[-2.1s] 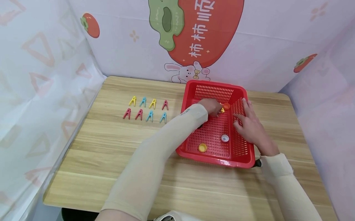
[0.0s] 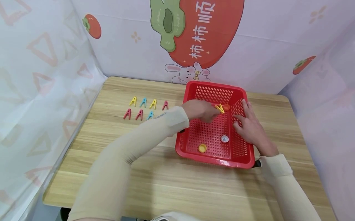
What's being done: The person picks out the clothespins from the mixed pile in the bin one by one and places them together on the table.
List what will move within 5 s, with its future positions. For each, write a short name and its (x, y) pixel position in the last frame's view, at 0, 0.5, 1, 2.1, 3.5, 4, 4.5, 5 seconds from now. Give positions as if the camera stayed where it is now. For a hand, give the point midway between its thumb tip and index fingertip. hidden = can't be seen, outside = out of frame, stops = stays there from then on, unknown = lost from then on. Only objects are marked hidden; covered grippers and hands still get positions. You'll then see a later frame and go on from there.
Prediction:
gray clothespin: hidden hidden hidden (139, 124) (123, 131) stops
left hand: (213, 123) (199, 123) (182, 125) (140, 129) (121, 134) (122, 132) (124, 123) (148, 111)

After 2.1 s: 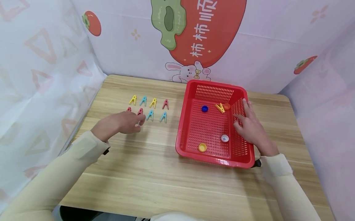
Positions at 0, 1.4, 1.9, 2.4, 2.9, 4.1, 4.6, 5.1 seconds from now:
gray clothespin: (139, 123) (123, 130) stops
left hand: (140, 128) (121, 133) (121, 131) (124, 122) (149, 110) (198, 106) (212, 108) (221, 107)

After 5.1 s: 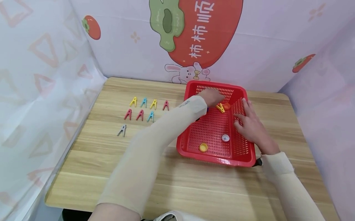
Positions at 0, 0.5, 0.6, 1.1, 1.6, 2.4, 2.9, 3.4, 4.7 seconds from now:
yellow clothespin: (221, 108) (221, 108) (221, 108) (223, 110) (223, 111) (222, 111) (215, 110) (209, 108) (164, 108)
left hand: (220, 107) (223, 107) (222, 107) (221, 109) (221, 108) (220, 110) (212, 111) (207, 110) (160, 109)

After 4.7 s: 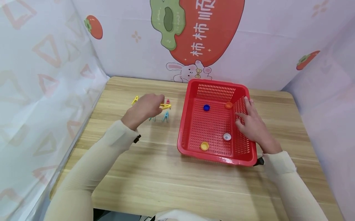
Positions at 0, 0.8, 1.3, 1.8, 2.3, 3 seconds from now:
yellow clothespin: (165, 106) (144, 120) (137, 125) (137, 126) (139, 127) (140, 130)
left hand: (161, 108) (139, 123) (133, 131) (134, 132) (137, 133) (136, 127)

